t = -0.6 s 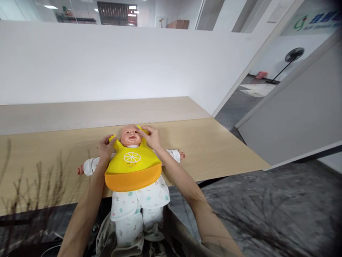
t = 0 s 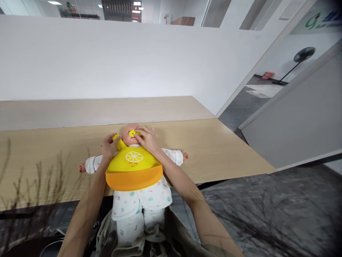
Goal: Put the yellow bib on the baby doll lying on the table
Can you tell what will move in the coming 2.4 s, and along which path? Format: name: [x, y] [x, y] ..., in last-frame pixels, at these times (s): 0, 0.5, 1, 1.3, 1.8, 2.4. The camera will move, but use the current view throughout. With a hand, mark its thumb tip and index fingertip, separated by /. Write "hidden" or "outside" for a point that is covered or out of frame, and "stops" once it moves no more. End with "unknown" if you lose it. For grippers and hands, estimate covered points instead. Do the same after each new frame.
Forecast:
right hand: [134, 134]/[132, 132] [137, 132]/[131, 131] [138, 133]/[133, 132] stops

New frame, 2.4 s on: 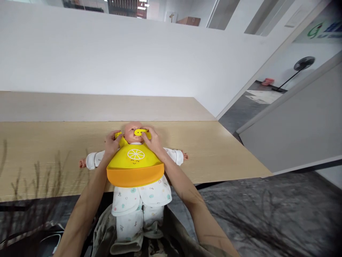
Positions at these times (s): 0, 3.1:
yellow bib with orange pocket: [135, 163] [207, 147]
right hand: [143, 133]/[140, 130] [182, 162]/[181, 161]

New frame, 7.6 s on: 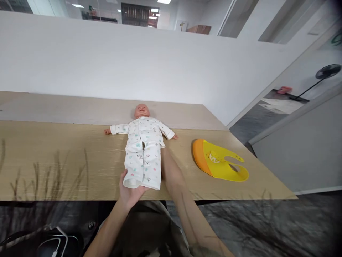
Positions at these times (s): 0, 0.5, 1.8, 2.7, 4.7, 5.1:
left hand: [128, 167]/[139, 163] [126, 174]/[142, 165] [146, 206]/[153, 199] [145, 202]/[154, 191] [113, 134]/[112, 137] [109, 130]/[111, 132]

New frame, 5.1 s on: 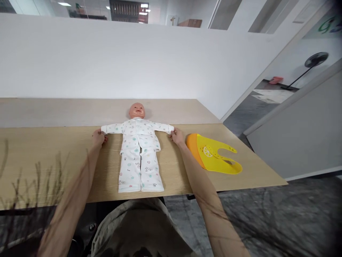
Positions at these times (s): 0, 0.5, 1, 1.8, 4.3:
left hand: [102, 130]/[105, 133] [108, 139]/[109, 141] [113, 161]/[115, 161] unknown
right hand: [171, 132]/[170, 132] [176, 144]/[176, 142] [171, 135]/[172, 135] [173, 138]/[171, 138] [201, 165]/[204, 158]

